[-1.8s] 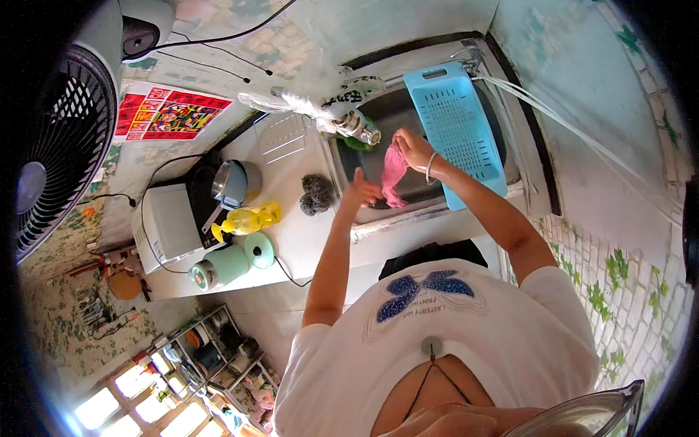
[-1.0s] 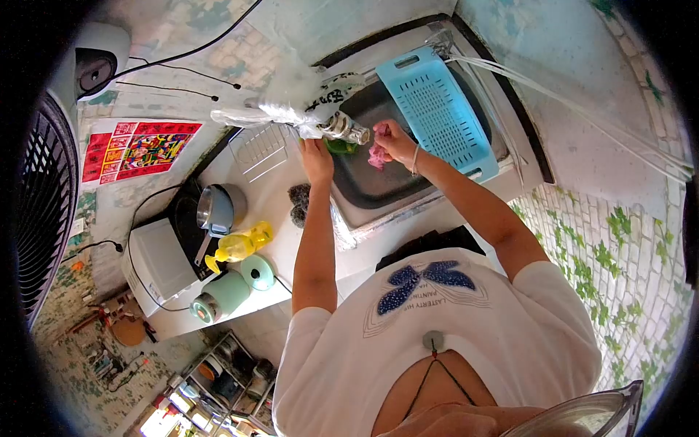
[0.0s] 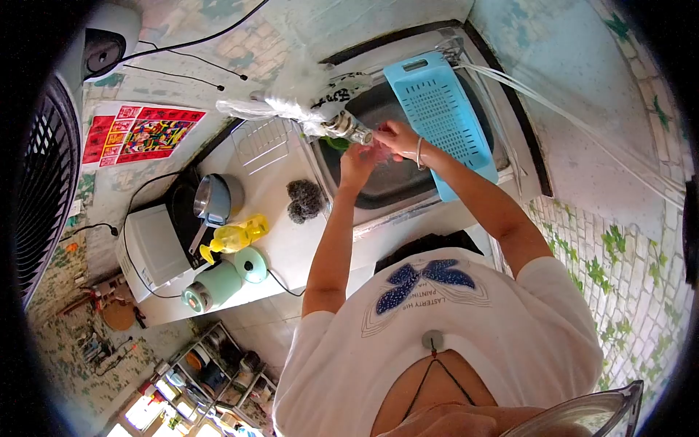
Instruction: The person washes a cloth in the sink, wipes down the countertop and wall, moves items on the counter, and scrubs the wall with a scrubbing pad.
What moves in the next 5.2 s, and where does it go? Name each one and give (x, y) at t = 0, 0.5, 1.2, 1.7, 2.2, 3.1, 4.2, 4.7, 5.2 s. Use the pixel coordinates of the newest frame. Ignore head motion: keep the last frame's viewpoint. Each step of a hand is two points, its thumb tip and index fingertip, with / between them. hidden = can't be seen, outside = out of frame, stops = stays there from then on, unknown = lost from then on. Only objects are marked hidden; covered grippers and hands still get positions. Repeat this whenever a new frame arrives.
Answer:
pink cloth: (379, 151) (376, 145) (381, 146) (386, 155) hidden hidden (390, 157) (407, 178) (375, 220)
left hand: (376, 151)/(371, 147) (362, 148)/(362, 142) (382, 145)/(371, 143) (409, 162)/(412, 162) (390, 154)/(380, 145) (388, 159)/(390, 160) (399, 179)/(394, 158) (404, 200)/(400, 181) (381, 205)/(410, 198)
right hand: (375, 133)/(378, 136) (386, 131)/(386, 128) (383, 148)/(371, 145) (390, 141)/(385, 144) (397, 142)/(385, 150) (386, 150)/(386, 160) (385, 171)/(384, 156) (401, 201)/(387, 167) (390, 208)/(384, 207)

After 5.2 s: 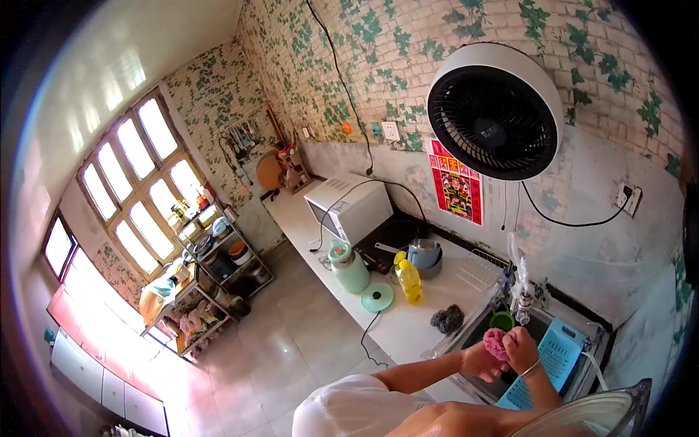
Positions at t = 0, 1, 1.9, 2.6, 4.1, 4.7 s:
pink cloth: (495, 343) hidden (392, 358) (265, 344) (227, 288) (209, 261)
left hand: (503, 343)/(512, 356) (507, 362)/(503, 362) (391, 362)/(393, 359) (267, 352)/(270, 350) (214, 286)/(214, 287) (200, 259)/(206, 255)
right hand: (507, 344)/(510, 337) (510, 356)/(512, 344) (404, 359)/(402, 350) (268, 333)/(265, 337) (240, 280)/(243, 281) (220, 252)/(221, 254)

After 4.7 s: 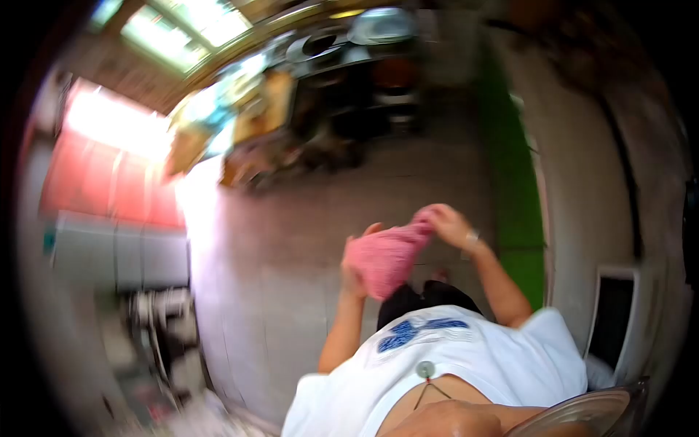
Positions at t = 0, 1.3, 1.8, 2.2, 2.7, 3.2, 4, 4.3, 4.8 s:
pink cloth: (386, 257) (622, 211) (625, 251) (618, 158) (616, 148) (621, 212) (626, 227) (590, 245) (608, 196)
left hand: (355, 240)/(383, 232) (545, 126)/(546, 118) (557, 117)/(554, 106) stops
right hand: (429, 219)/(424, 217) (634, 224)/(630, 211) (622, 242)/(625, 249) (614, 149)/(620, 154) (610, 155)/(614, 144) (616, 207)/(622, 213) (616, 231)/(625, 225) (582, 240)/(591, 245) (601, 190)/(608, 191)

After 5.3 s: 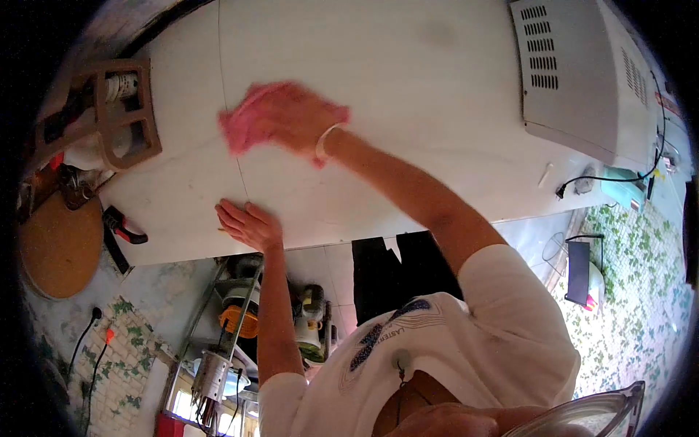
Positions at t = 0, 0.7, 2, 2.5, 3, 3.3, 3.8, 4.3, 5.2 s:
pink cloth: (268, 115) (370, 157) (326, 202) (223, 102) (173, 41) (178, 105) (178, 72) outside (232, 41)
left hand: (249, 202)/(223, 200) (237, 208)/(221, 202) (363, 212)/(333, 193) (255, 97)/(234, 75) (179, 28)/(153, 38) (189, 91)/(162, 99) (187, 56)/(166, 58) outside (261, 35)/(251, 23)
right hand: (275, 137)/(255, 129) (354, 183)/(358, 160) (394, 211)/(388, 199) (361, 158)/(357, 128) (359, 157)/(357, 128) (358, 158)/(354, 128) (363, 158)/(361, 128) (362, 162)/(362, 127) (362, 155)/(356, 127)

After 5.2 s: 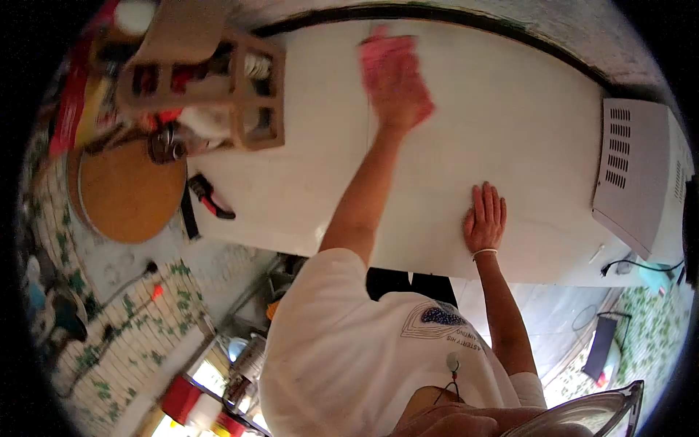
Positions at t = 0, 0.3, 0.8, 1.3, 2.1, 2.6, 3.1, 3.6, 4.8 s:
pink cloth: (392, 74) (294, 204) (390, 232) (281, 227) (198, 208) (154, 234) (163, 250) (169, 255) (379, 245)
brown spice rack with condiments: (202, 87) (202, 87) (202, 87) (202, 87) (181, 90) (235, 82) (406, 73) (507, 111) (525, 154)
left hand: (420, 81)/(412, 65) (312, 195)/(291, 186) (404, 267)/(403, 251) (264, 225)/(262, 219) (177, 209)/(174, 205) (130, 227)/(126, 247) (137, 236)/(139, 243) (139, 246)/(144, 256) (376, 227)/(365, 189)
right hand: (475, 212)/(477, 188) (474, 214)/(478, 191) (465, 258)/(462, 252) (309, 156)/(305, 148) (235, 109)/(243, 124) (353, 106)/(352, 124) (532, 144)/(523, 166) (586, 193)/(577, 202) (590, 220)/(573, 229)

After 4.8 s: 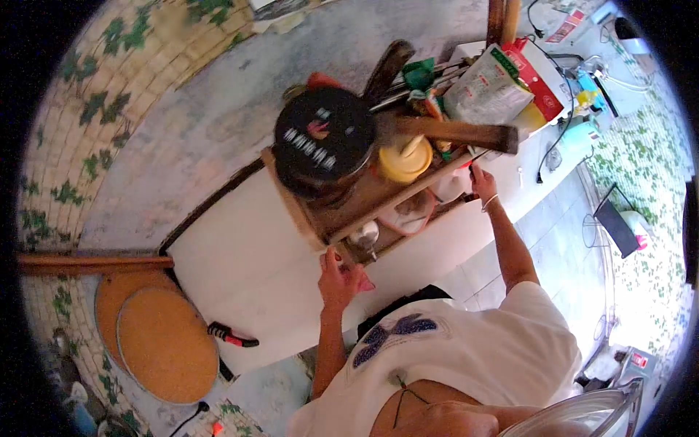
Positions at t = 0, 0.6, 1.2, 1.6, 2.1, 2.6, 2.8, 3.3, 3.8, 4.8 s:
pink cloth: (359, 281) (360, 259) (362, 275) (365, 292) (422, 244) (421, 236) stops
brown spice rack with condiments: (388, 169) (388, 148) (395, 137) stops
grey scrubbing pad: (554, 159) (554, 159) (554, 159) (554, 159) (554, 159) (546, 158) (544, 164) (509, 217) (267, 282) (182, 213)
left hand: (347, 265)/(327, 249) (358, 230)/(342, 224) (340, 257)/(332, 254) (358, 286)/(358, 272) (416, 240)/(413, 231) (436, 270)/(429, 270) (447, 276)/(443, 274) (477, 253)/(473, 245) (255, 277)/(250, 272) (170, 231)/(174, 214)
right hand: (474, 164)/(472, 180) (473, 149)/(470, 159) (477, 195)/(476, 194) (439, 264)/(435, 270) (545, 201)/(542, 202) (542, 164)/(547, 156) (546, 169)/(549, 163) (511, 230)/(511, 210) (357, 290)/(352, 286) (361, 281)/(360, 278)

